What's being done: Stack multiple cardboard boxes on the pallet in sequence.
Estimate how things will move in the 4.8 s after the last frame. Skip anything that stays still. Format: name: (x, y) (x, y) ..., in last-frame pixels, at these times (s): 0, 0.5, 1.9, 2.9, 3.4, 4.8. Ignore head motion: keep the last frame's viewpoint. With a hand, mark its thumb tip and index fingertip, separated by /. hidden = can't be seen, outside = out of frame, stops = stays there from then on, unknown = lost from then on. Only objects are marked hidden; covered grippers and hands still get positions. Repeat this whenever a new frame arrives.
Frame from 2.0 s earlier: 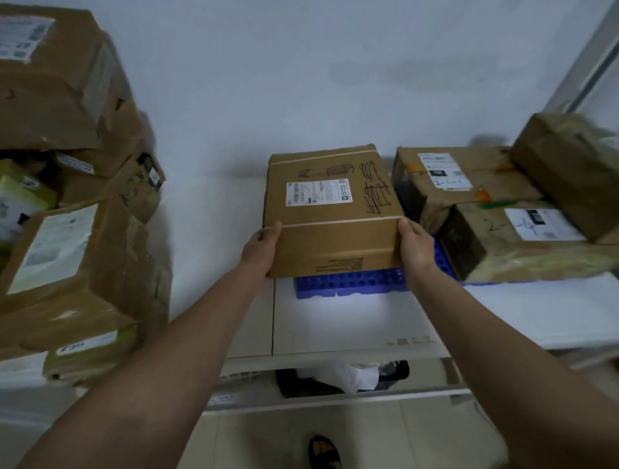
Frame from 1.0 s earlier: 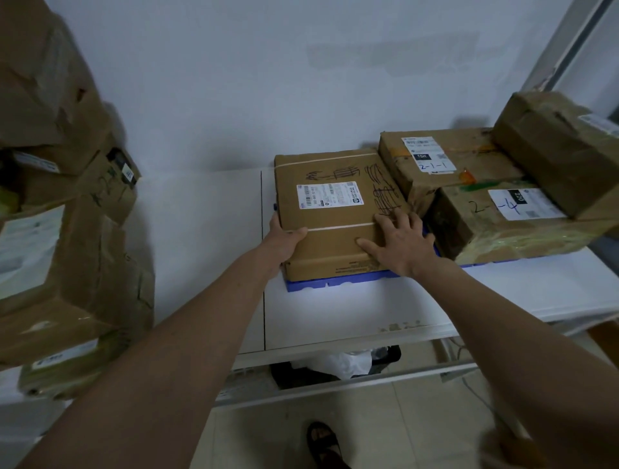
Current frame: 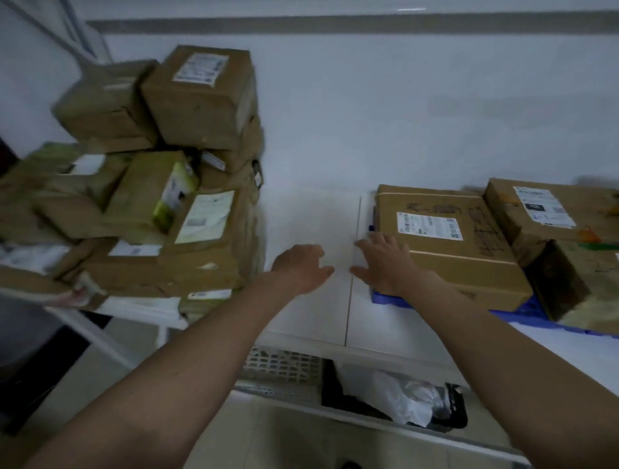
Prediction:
brown box labeled 4-3-24: (201, 97) (201, 97) (201, 97) (219, 104) (291, 88) (424, 220)
left hand: (334, 265)/(321, 250) (262, 279)/(251, 277) (143, 168)/(134, 148) (202, 66)/(167, 59) (281, 65)/(252, 44) (389, 194)/(390, 227)
right hand: (349, 265)/(355, 239) (279, 290)/(281, 257) (192, 188)/(200, 163) (223, 89)/(234, 92) (298, 98)/(308, 81) (512, 211)/(476, 226)

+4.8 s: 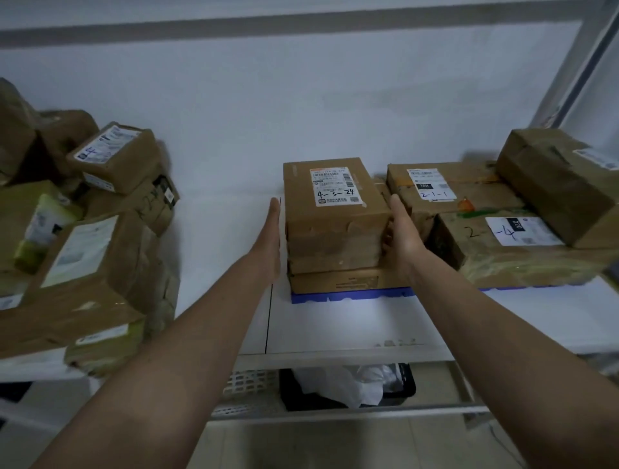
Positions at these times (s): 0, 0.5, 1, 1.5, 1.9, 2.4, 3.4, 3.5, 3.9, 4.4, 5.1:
taped box with torn white label: (14, 131) (14, 131) (14, 131) (14, 131) (14, 131) (14, 131) (14, 131) (6, 136) (20, 139) (33, 112) (164, 143)
left hand: (277, 196)/(293, 226) (292, 200)/(314, 217) (292, 195)/(300, 218) (246, 224)/(230, 208) (126, 266)/(118, 264) outside outside outside outside outside (41, 165)/(10, 149)
right hand: (389, 195)/(366, 213) (381, 198)/(354, 217) (378, 196)/(361, 213) (254, 218)/(258, 184) (141, 273)/(146, 237) outside/(16, 266) outside outside outside outside (95, 170)/(136, 149)

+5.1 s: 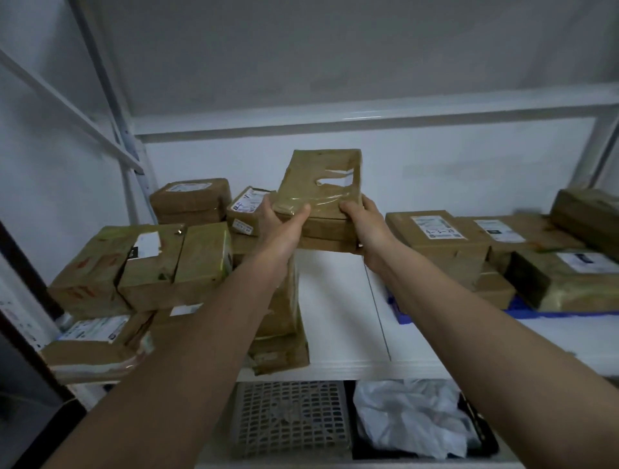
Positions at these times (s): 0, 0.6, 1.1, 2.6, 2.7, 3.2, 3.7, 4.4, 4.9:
taped box with torn white label: (321, 196) (383, 171) (404, 174) (405, 220) (404, 220) (403, 220) (394, 218) stops
left hand: (308, 201)/(266, 195) (400, 175)/(356, 186) (394, 168)/(385, 170) (393, 211)/(391, 218) (393, 213)/(389, 220) (393, 212)/(380, 220) (382, 197)/(372, 189) (302, 233)/(294, 228) (203, 298)/(196, 290)
right hand: (341, 203)/(347, 194) (400, 184)/(421, 173) (432, 161)/(454, 161) (434, 215)/(432, 224) (435, 215)/(433, 225) (435, 210)/(434, 226) (410, 188)/(413, 182) (307, 221)/(302, 212) (238, 265)/(237, 262)

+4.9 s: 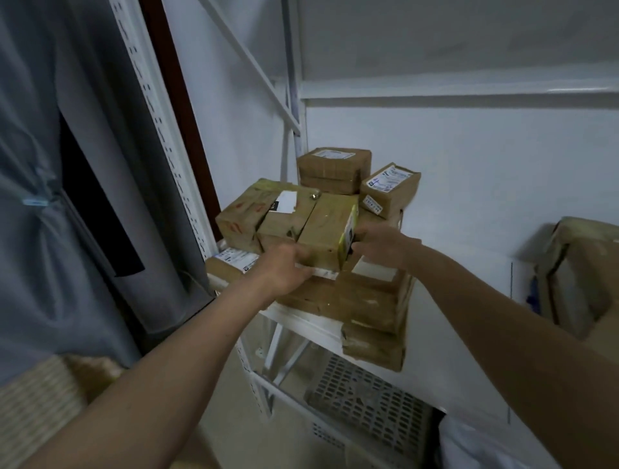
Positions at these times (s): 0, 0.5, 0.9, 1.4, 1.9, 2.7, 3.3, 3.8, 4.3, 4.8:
yellow-taped box with red marks: (247, 213) (247, 213) (247, 213) (250, 210) (258, 211) (299, 147) (439, 169) outside outside outside
left hand: (315, 267)/(312, 257) (282, 273)/(280, 260) (270, 236)/(265, 224) (255, 235)/(210, 208) (261, 233)/(218, 201) (278, 177)/(251, 125) (379, 187)/(384, 119) (583, 273)/outside outside outside
right hand: (356, 246)/(355, 242) (309, 250)/(311, 245) (299, 221)/(298, 217) (280, 193)/(282, 202) (267, 182)/(275, 187) (334, 123)/(337, 113) (519, 131)/(530, 136) outside unknown

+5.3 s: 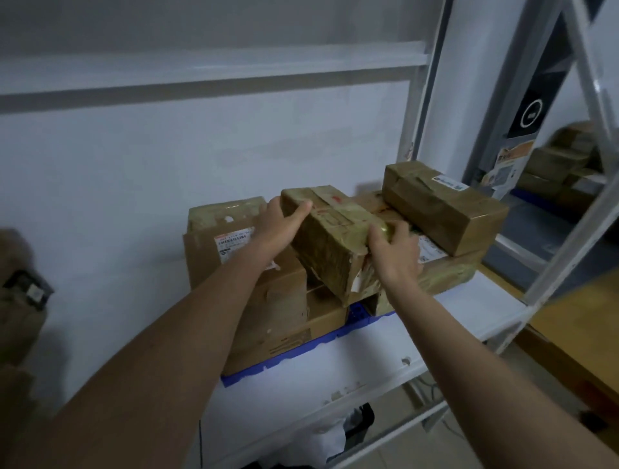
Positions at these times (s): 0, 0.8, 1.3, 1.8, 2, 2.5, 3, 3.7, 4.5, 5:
yellow-taped box with red marks: (334, 242) (324, 250) (319, 248) (319, 247) (321, 248) (339, 200) (358, 179) (408, 215) (427, 217) (427, 216)
left hand: (311, 198)/(291, 203) (286, 224)/(267, 221) (236, 242)/(204, 242) (259, 241)/(244, 232) (316, 250)/(283, 230) (355, 221)/(322, 178) (360, 159)/(338, 154) (407, 204)/(379, 197) (434, 209)/(386, 214) (431, 204)/(389, 213)
right hand: (375, 222)/(386, 224) (336, 232)/(342, 229) (329, 234)/(326, 231) (329, 231)/(330, 230) (333, 230)/(328, 235) (358, 187)/(350, 189) (382, 177)/(374, 171) (443, 175)/(436, 171) (452, 195)/(450, 187) (455, 194)/(448, 194)

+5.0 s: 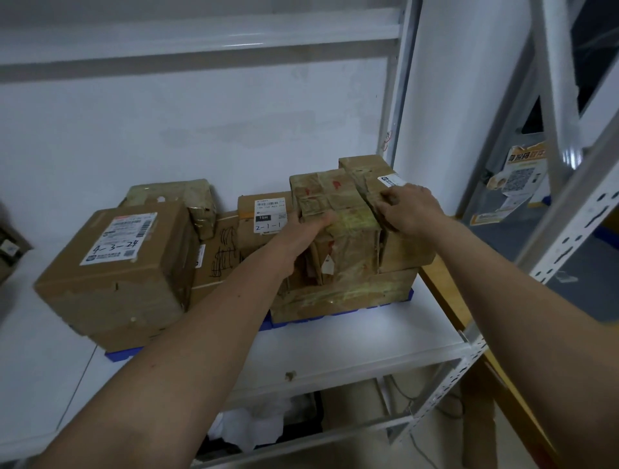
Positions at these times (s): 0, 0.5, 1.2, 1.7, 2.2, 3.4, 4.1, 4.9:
brown box with large pale label: outside outside outside outside outside outside (116, 239) (254, 237)
left hand: (334, 209)/(306, 213) (238, 213)/(229, 201) outside outside outside outside outside (182, 262)/(159, 232)
right hand: (378, 200)/(382, 199) (288, 199)/(278, 190) outside outside outside outside outside/(68, 245) (259, 240)/(285, 224)

